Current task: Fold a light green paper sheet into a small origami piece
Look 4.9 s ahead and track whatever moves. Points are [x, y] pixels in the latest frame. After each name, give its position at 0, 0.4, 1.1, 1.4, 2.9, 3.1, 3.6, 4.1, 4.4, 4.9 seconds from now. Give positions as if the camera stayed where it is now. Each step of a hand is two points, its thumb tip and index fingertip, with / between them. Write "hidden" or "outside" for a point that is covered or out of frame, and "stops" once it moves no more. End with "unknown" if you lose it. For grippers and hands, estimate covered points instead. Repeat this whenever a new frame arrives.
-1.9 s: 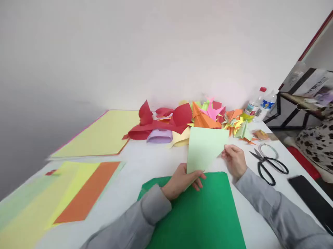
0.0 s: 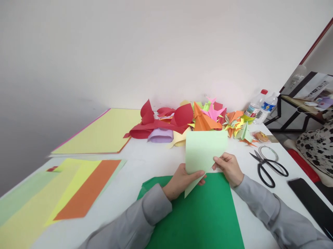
light green folded paper sheet: [202, 152] [205, 184] [212, 215] [206, 222] [195, 181] [197, 183] [204, 179] [198, 216] [198, 217] [205, 203]
left hand: [205, 172]/[204, 175] [181, 149]/[202, 159] [198, 173]/[203, 171] [205, 187]/[205, 189] [184, 165]/[183, 166] [185, 169]/[183, 169] [191, 167]/[191, 166] [211, 175]/[205, 184] [210, 174]/[202, 184] [208, 176]/[200, 183]
right hand: [214, 157]/[217, 163] [213, 170]/[214, 176] [206, 189]/[219, 189] [201, 194]/[215, 196] [225, 156]/[233, 162] [227, 153]/[234, 161] [225, 151]/[225, 154] [208, 171]/[211, 172] [205, 175]/[209, 174] [212, 165]/[216, 167]

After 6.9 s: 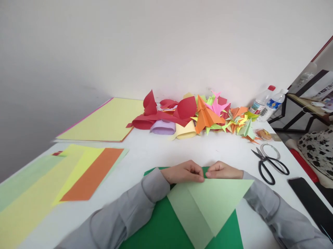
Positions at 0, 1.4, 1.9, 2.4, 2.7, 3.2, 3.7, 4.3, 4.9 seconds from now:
light green folded paper sheet: [207, 205] [194, 196] [204, 185] [207, 176] [208, 177] [215, 167] [211, 181] [207, 161] [206, 161]
left hand: [206, 181]/[199, 185] [195, 166]/[191, 169] [196, 163]/[190, 167] [198, 162]/[181, 164] [198, 165]/[180, 163] [195, 155]/[182, 164] [204, 172]/[209, 158] [197, 154]/[198, 152] [197, 154]/[200, 152]
right hand: [206, 175]/[212, 182] [230, 163]/[234, 167] [235, 151]/[241, 156] [237, 146]/[242, 152] [237, 145]/[242, 151] [242, 142]/[247, 148] [239, 148]/[243, 155] [228, 147]/[227, 143] [214, 164]/[211, 157]

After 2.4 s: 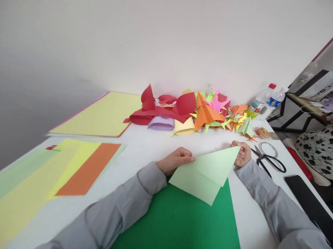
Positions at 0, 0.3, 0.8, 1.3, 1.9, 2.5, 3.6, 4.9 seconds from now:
light green folded paper sheet: [206, 173] [206, 173] [214, 164] [209, 177] [206, 158] [205, 158] [211, 160] [213, 143]
left hand: [196, 159]/[179, 161] [197, 161]/[178, 160] [194, 151]/[180, 160] [203, 168]/[208, 155] [195, 151]/[197, 149] [196, 151]/[199, 149] [194, 169]/[198, 161] [198, 157]/[191, 151]
right hand: [236, 143]/[241, 149] [236, 143]/[241, 149] [241, 139]/[245, 145] [238, 146]/[241, 153] [227, 144]/[226, 140] [213, 161]/[210, 154] [216, 167]/[215, 158] [216, 155]/[227, 142]

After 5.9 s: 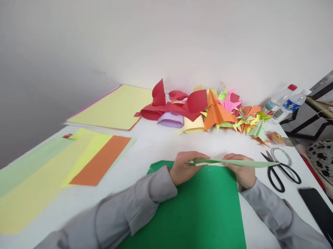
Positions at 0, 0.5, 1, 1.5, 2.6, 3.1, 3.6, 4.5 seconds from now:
light green folded paper sheet: [226, 163] [219, 167] [225, 157] [226, 148] [229, 157] [219, 177] [218, 191] [212, 202]
left hand: [207, 163]/[209, 159] [210, 167]/[213, 163] [212, 163]/[211, 164] [208, 153]/[205, 162] [197, 146]/[210, 158] [207, 153]/[205, 147] [209, 155]/[208, 155] [210, 150]/[202, 167]
right hand: [224, 163]/[226, 163] [226, 166]/[228, 163] [223, 163]/[226, 163] [225, 159]/[226, 158] [227, 159]/[228, 156] [230, 171]/[223, 169] [234, 151]/[231, 148] [209, 172]/[216, 176]

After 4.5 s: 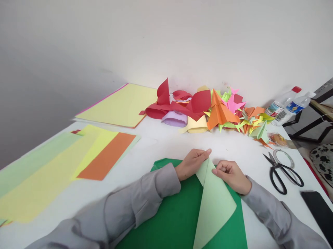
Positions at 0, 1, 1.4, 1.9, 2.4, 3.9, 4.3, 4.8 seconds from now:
light green folded paper sheet: [214, 201] [218, 200] [218, 198] [221, 190] [222, 168] [219, 184] stops
left hand: [213, 149]/[204, 166] [214, 150]/[207, 158] [217, 160]/[210, 164] [215, 161]/[211, 161] [209, 149]/[203, 149] [217, 161]/[220, 162] [217, 161]/[218, 164] [217, 162]/[213, 167]
right hand: [212, 170]/[219, 176] [214, 169]/[220, 175] [215, 169]/[216, 174] [218, 171]/[217, 174] [228, 161]/[225, 154] [223, 160]/[224, 168] [222, 161]/[225, 170] [223, 161]/[225, 171]

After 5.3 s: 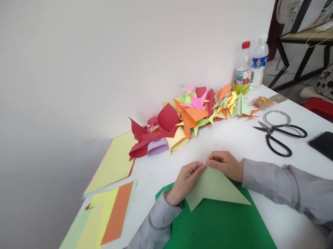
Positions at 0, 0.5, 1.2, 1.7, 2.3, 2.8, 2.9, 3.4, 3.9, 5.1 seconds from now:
light green folded paper sheet: [213, 187] [214, 190] [216, 189] [206, 175] [195, 159] [196, 153] [194, 155] [196, 157] [192, 156] [198, 149]
left hand: [205, 166]/[206, 174] [207, 168]/[207, 177] [212, 173]/[210, 177] [200, 164]/[199, 167] [192, 173]/[197, 169] [209, 170]/[209, 171] [207, 168]/[207, 165] [209, 167]/[206, 167] [207, 166]/[205, 168] [200, 161]/[199, 170]
right hand: [204, 163]/[211, 168] [203, 167]/[213, 170] [204, 164]/[216, 168] [207, 168]/[212, 167] [207, 157]/[211, 164] [207, 157]/[211, 158] [206, 159]/[211, 160] [206, 160]/[210, 162] [204, 174]/[213, 169] [207, 170]/[211, 166]

